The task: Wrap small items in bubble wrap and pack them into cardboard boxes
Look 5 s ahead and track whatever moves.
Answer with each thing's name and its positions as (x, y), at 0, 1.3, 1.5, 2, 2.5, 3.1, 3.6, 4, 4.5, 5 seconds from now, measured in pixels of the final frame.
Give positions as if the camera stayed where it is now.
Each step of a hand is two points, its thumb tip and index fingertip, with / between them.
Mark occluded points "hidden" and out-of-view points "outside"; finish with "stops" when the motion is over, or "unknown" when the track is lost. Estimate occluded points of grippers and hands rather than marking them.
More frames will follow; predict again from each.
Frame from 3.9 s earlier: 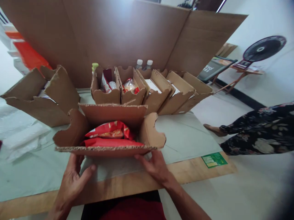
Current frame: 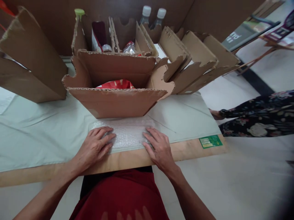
clear bubble wrap sheet: (125, 133) (112, 151) (86, 143) (79, 136) (77, 135) (78, 136) (80, 137) (83, 144) (91, 148) (115, 158)
left hand: (110, 141)/(115, 135) (78, 140)/(74, 138) (61, 117)/(62, 108) (75, 173)/(79, 158) (74, 154)/(70, 142) (76, 160)/(70, 150) (75, 148)/(74, 140) (77, 150)/(79, 143) (84, 156)/(88, 146) (109, 161)/(115, 157)
right hand: (143, 140)/(140, 134) (135, 154)/(133, 137) (107, 162)/(100, 143) (91, 164)/(88, 156) (92, 147)/(86, 132) (93, 149)/(89, 152) (92, 149)/(88, 146) (93, 153)/(90, 144) (99, 145)/(95, 143) (114, 168)/(106, 152)

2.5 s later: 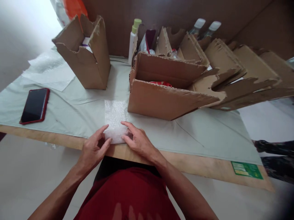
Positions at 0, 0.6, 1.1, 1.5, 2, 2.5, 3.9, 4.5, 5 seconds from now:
open cardboard box with red snack bags: (164, 87) (164, 87) (164, 87) (164, 87) (164, 87) (164, 87) (164, 87) (148, 103) (174, 101)
clear bubble wrap sheet: (116, 122) (116, 123) (117, 124) (119, 131) (127, 136) (148, 151) (186, 92) (189, 100) (216, 99)
left hand: (109, 138)/(108, 126) (110, 143)/(109, 133) (111, 132)/(110, 126) (112, 134)/(113, 129) (121, 141)/(120, 134) (139, 153)/(145, 150) (124, 122)/(121, 108) (126, 122)/(117, 115) (141, 127)/(131, 111)
right hand: (123, 137)/(120, 122) (123, 138)/(119, 140) (122, 138)/(119, 134) (125, 141)/(123, 133) (132, 136)/(128, 133) (144, 160)/(139, 144) (229, 101)/(231, 92) (191, 127)/(188, 119) (213, 135)/(208, 124)

